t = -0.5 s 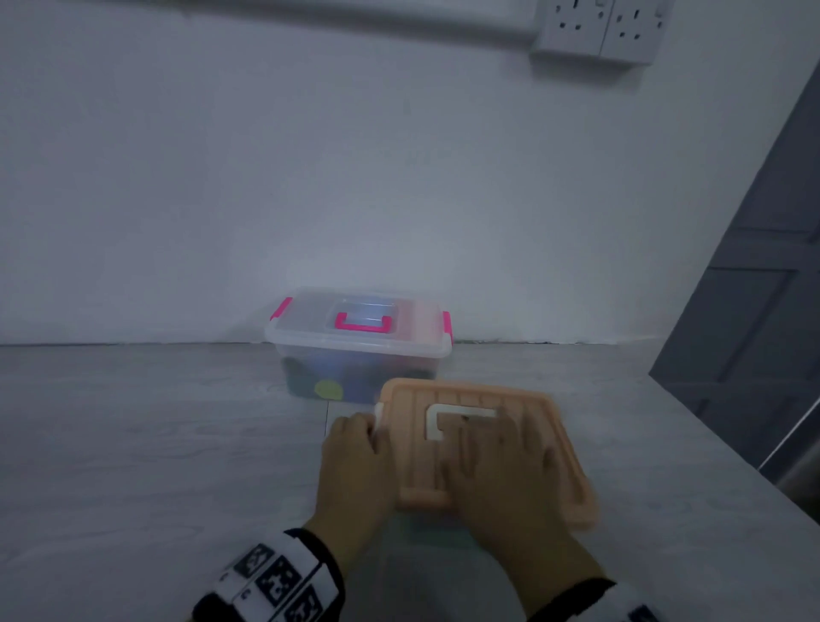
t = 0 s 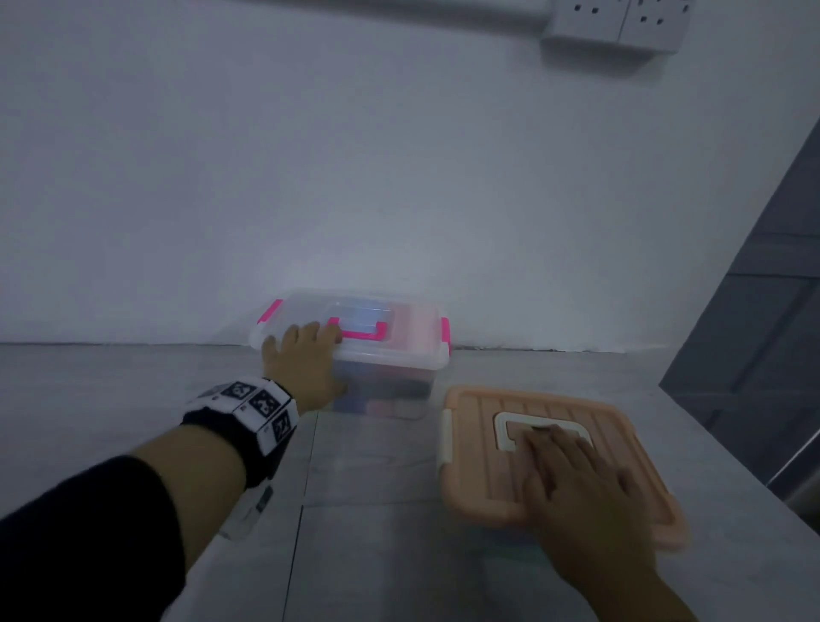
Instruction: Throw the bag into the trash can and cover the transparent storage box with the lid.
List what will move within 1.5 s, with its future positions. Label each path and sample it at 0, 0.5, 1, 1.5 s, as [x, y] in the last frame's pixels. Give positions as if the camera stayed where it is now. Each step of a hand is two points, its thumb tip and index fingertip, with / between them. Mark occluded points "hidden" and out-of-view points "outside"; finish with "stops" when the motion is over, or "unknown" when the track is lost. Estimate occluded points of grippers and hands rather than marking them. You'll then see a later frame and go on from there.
storage box with peach lid: [553, 464] [534, 409] [485, 377] [479, 368]
transparent storage box with pink handle: [354, 349] [297, 369] [281, 365] [283, 362]
left hand: [350, 380]/[335, 329] [273, 423]/[247, 378] [285, 407]/[233, 367] [287, 401]/[255, 341]
right hand: [532, 456]/[525, 420] [510, 400]/[509, 382] [455, 372]/[462, 357] [454, 363]/[455, 354]

